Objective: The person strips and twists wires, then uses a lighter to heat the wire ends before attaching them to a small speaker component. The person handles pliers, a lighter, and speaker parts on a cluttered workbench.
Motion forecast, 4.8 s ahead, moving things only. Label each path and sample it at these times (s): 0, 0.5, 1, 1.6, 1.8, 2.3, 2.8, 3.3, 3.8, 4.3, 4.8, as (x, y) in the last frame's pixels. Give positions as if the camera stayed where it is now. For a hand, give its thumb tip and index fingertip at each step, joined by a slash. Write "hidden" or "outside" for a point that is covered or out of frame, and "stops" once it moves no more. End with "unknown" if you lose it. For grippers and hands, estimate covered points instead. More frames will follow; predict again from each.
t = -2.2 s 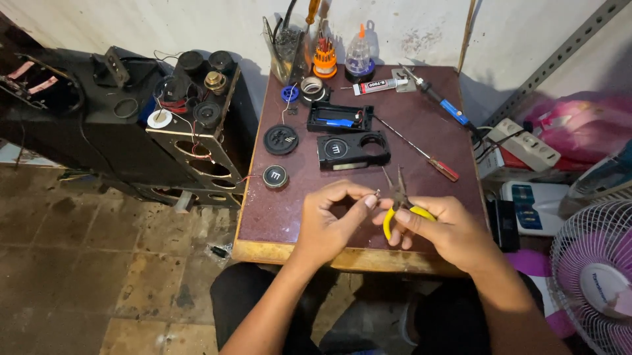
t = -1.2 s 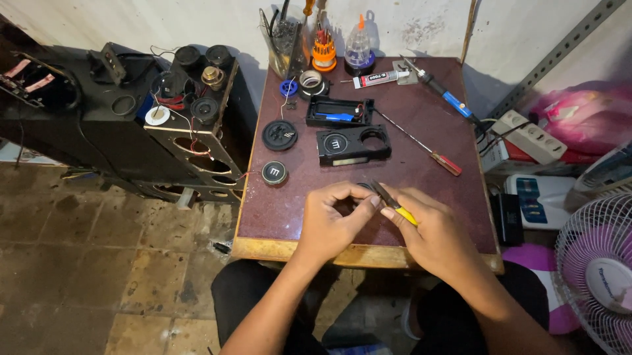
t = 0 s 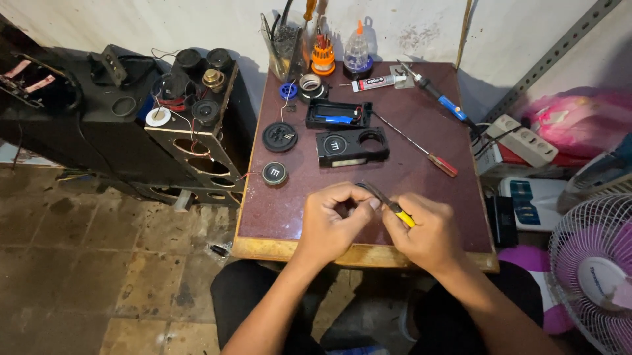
yellow-handled needle-nose pliers: (394, 207) (397, 205) (395, 209) (399, 215) (406, 198) (408, 212) (380, 234) (426, 203) (367, 228) (370, 240) (415, 187)
red and black wire with white connector: (380, 201) (378, 197) (366, 191) (391, 216) (400, 224) (342, 172) (334, 166) (308, 164) (263, 152) (299, 161) (376, 186)
left hand: (375, 203)/(376, 208) (371, 199)/(373, 198) (360, 193)/(366, 195) (370, 199)/(375, 204) (390, 226)/(394, 234) (336, 173)/(342, 175) (329, 169)/(333, 170) (300, 163)/(309, 166) (258, 158)/(266, 155) (293, 163)/(299, 162) (368, 189)/(370, 183)
right hand: (389, 204)/(396, 218) (393, 200)/(393, 208) (393, 203)/(393, 211) (396, 207)/(393, 213) (392, 191)/(397, 197) (395, 214)/(397, 239) (368, 248)/(378, 265) (421, 212)/(399, 211) (362, 234)/(353, 225) (355, 247)/(361, 256) (388, 202)/(393, 184)

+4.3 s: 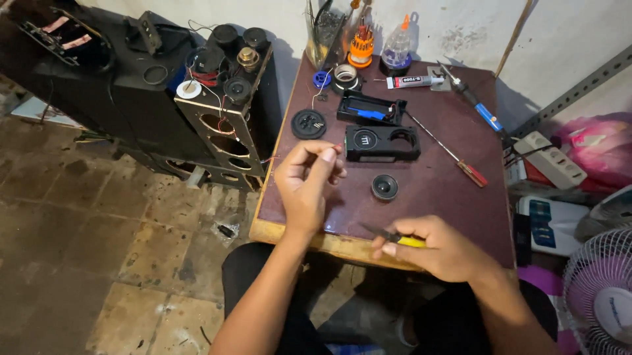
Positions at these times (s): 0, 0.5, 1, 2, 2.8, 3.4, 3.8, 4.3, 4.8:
yellow-handled needle-nose pliers: (397, 239) (449, 192) (472, 187) (428, 198) (426, 198) (436, 200) (423, 206) (428, 199) (338, 216)
red and black wire with white connector: (337, 150) (413, 185) (431, 193) (403, 190) (397, 188) (405, 189) (393, 193) (373, 160) (310, 149)
left hand: (331, 151)/(336, 151) (407, 187)/(412, 181) (426, 199)/(427, 190) (408, 178)/(406, 169) (388, 168)/(388, 160) (415, 185)/(415, 180) (397, 174)/(399, 168) (368, 159)/(374, 155) (297, 130)/(297, 123)
right hand: (380, 244)/(386, 254) (421, 203)/(427, 185) (445, 194)/(446, 177) (400, 206)/(407, 196) (396, 211)/(404, 194) (408, 212)/(420, 199) (394, 218)/(406, 206) (415, 203)/(410, 202) (340, 223)/(345, 207)

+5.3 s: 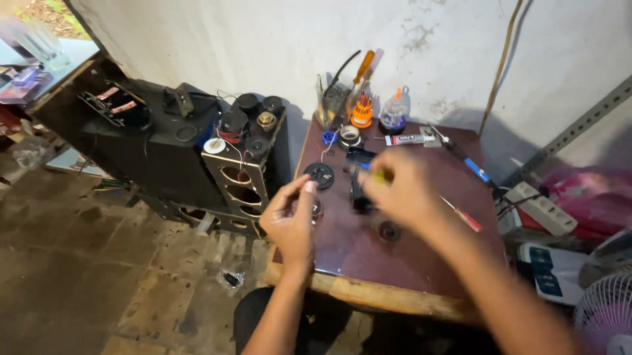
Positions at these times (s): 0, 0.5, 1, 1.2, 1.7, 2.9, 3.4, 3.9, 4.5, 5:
yellow-handled needle-nose pliers: (373, 176) (337, 81) (337, 88) stops
red and black wire with white connector: (315, 202) (322, 203) (320, 202) (323, 199) (349, 201) hidden hidden hidden (437, 199) (418, 211)
purple lighter: (29, 75) (29, 75) (29, 75) (29, 75) (29, 75) (29, 75) (26, 74) (36, 41) (430, 160) (421, 195)
left hand: (314, 186)/(309, 178) (315, 186)/(316, 181) (312, 183)/(313, 178) (316, 183)/(316, 179) (348, 191)/(347, 185) (29, 81)/(17, 71) (27, 82)/(19, 76) (38, 62)/(30, 53) (412, 184)/(409, 167) (413, 213)/(411, 195)
right hand: (365, 179)/(374, 174) (354, 77)/(362, 73) (345, 97)/(347, 86) (338, 79)/(334, 74) (375, 164)/(367, 154) unknown

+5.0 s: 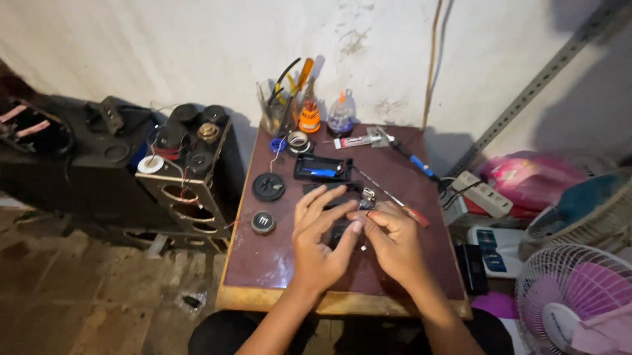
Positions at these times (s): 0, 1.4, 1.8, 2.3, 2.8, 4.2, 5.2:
red and black wire with white connector: (364, 219) (371, 231) (373, 234) (375, 234) (375, 241) (377, 248) (370, 235)
purple lighter: (366, 202) (401, 207) (428, 217) (415, 243) (409, 245) (414, 245) (408, 246)
left hand: (359, 222)/(355, 205) (362, 222)/(367, 221) (366, 225)/(371, 226) (370, 229)/(375, 234) (370, 231)/(372, 241) (375, 237)/(376, 244) (368, 230)/(367, 233)
right hand: (356, 213)/(355, 230) (387, 217)/(385, 212) (416, 221)/(426, 192) (381, 234)/(375, 226) (378, 239)/(377, 243) (382, 247)/(382, 251) (373, 237)/(370, 233)

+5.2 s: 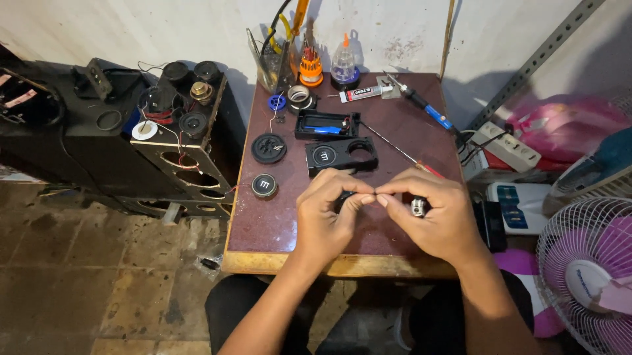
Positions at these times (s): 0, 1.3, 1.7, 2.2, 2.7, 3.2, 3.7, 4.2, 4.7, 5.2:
red and black wire with white connector: (375, 195) (391, 229) (387, 229) (381, 220) (383, 215) (373, 210) (362, 204) (371, 202) stops
purple lighter: (419, 206) (432, 214) (456, 202) (445, 203) (432, 205) (426, 187) (405, 183) (395, 200) (390, 200) (390, 199)
left hand: (373, 190)/(372, 193) (388, 215)/(389, 219) (384, 212)/(381, 218) (377, 200)/(378, 203) (380, 198)/(380, 206) (371, 191)/(370, 186) (362, 184)/(363, 179) (369, 187)/(371, 185) stops
right hand: (379, 198)/(376, 194) (395, 218)/(396, 219) (414, 204)/(418, 217) (397, 216)/(396, 203) (394, 194)/(394, 195) (408, 197)/(399, 171) (411, 162)/(390, 179) (400, 170)/(383, 198) (392, 177)/(381, 203) (397, 170)/(377, 199)

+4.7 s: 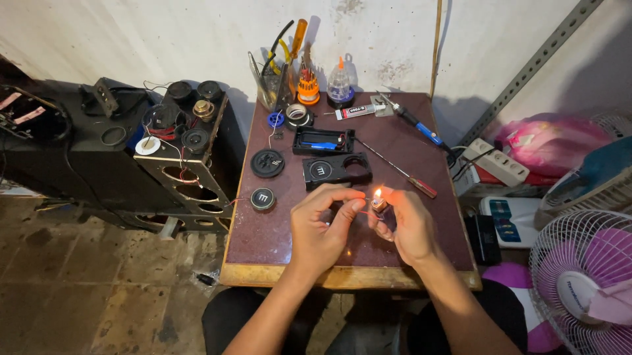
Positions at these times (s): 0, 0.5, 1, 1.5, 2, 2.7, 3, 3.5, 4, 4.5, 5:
red and black wire with white connector: (362, 212) (362, 211) (369, 212) (360, 215) (353, 204) (365, 203) (369, 200) (345, 188) (342, 206) (347, 209) (351, 210)
purple lighter: (383, 212) (383, 211) (405, 214) (453, 192) (398, 234) (408, 211) (415, 203) (376, 204) (377, 208) stops
left hand: (361, 197)/(363, 196) (361, 198)/(361, 195) (363, 197)/(364, 195) (352, 199)/(355, 205) (343, 189)/(345, 189) (358, 194)/(358, 191) (367, 201)/(368, 194) (345, 189)/(338, 172) (335, 186)/(338, 178) (342, 191)/(333, 175) (350, 194)/(341, 181)
right hand: (385, 190)/(375, 215) (389, 183)/(371, 211) (376, 198)/(374, 188) (432, 175)/(429, 175) (373, 241)/(372, 235) (367, 205)/(371, 200) (375, 195)/(379, 188) (344, 211)/(346, 203) (344, 214)/(345, 205) (341, 224)/(343, 220) (343, 227)/(343, 223)

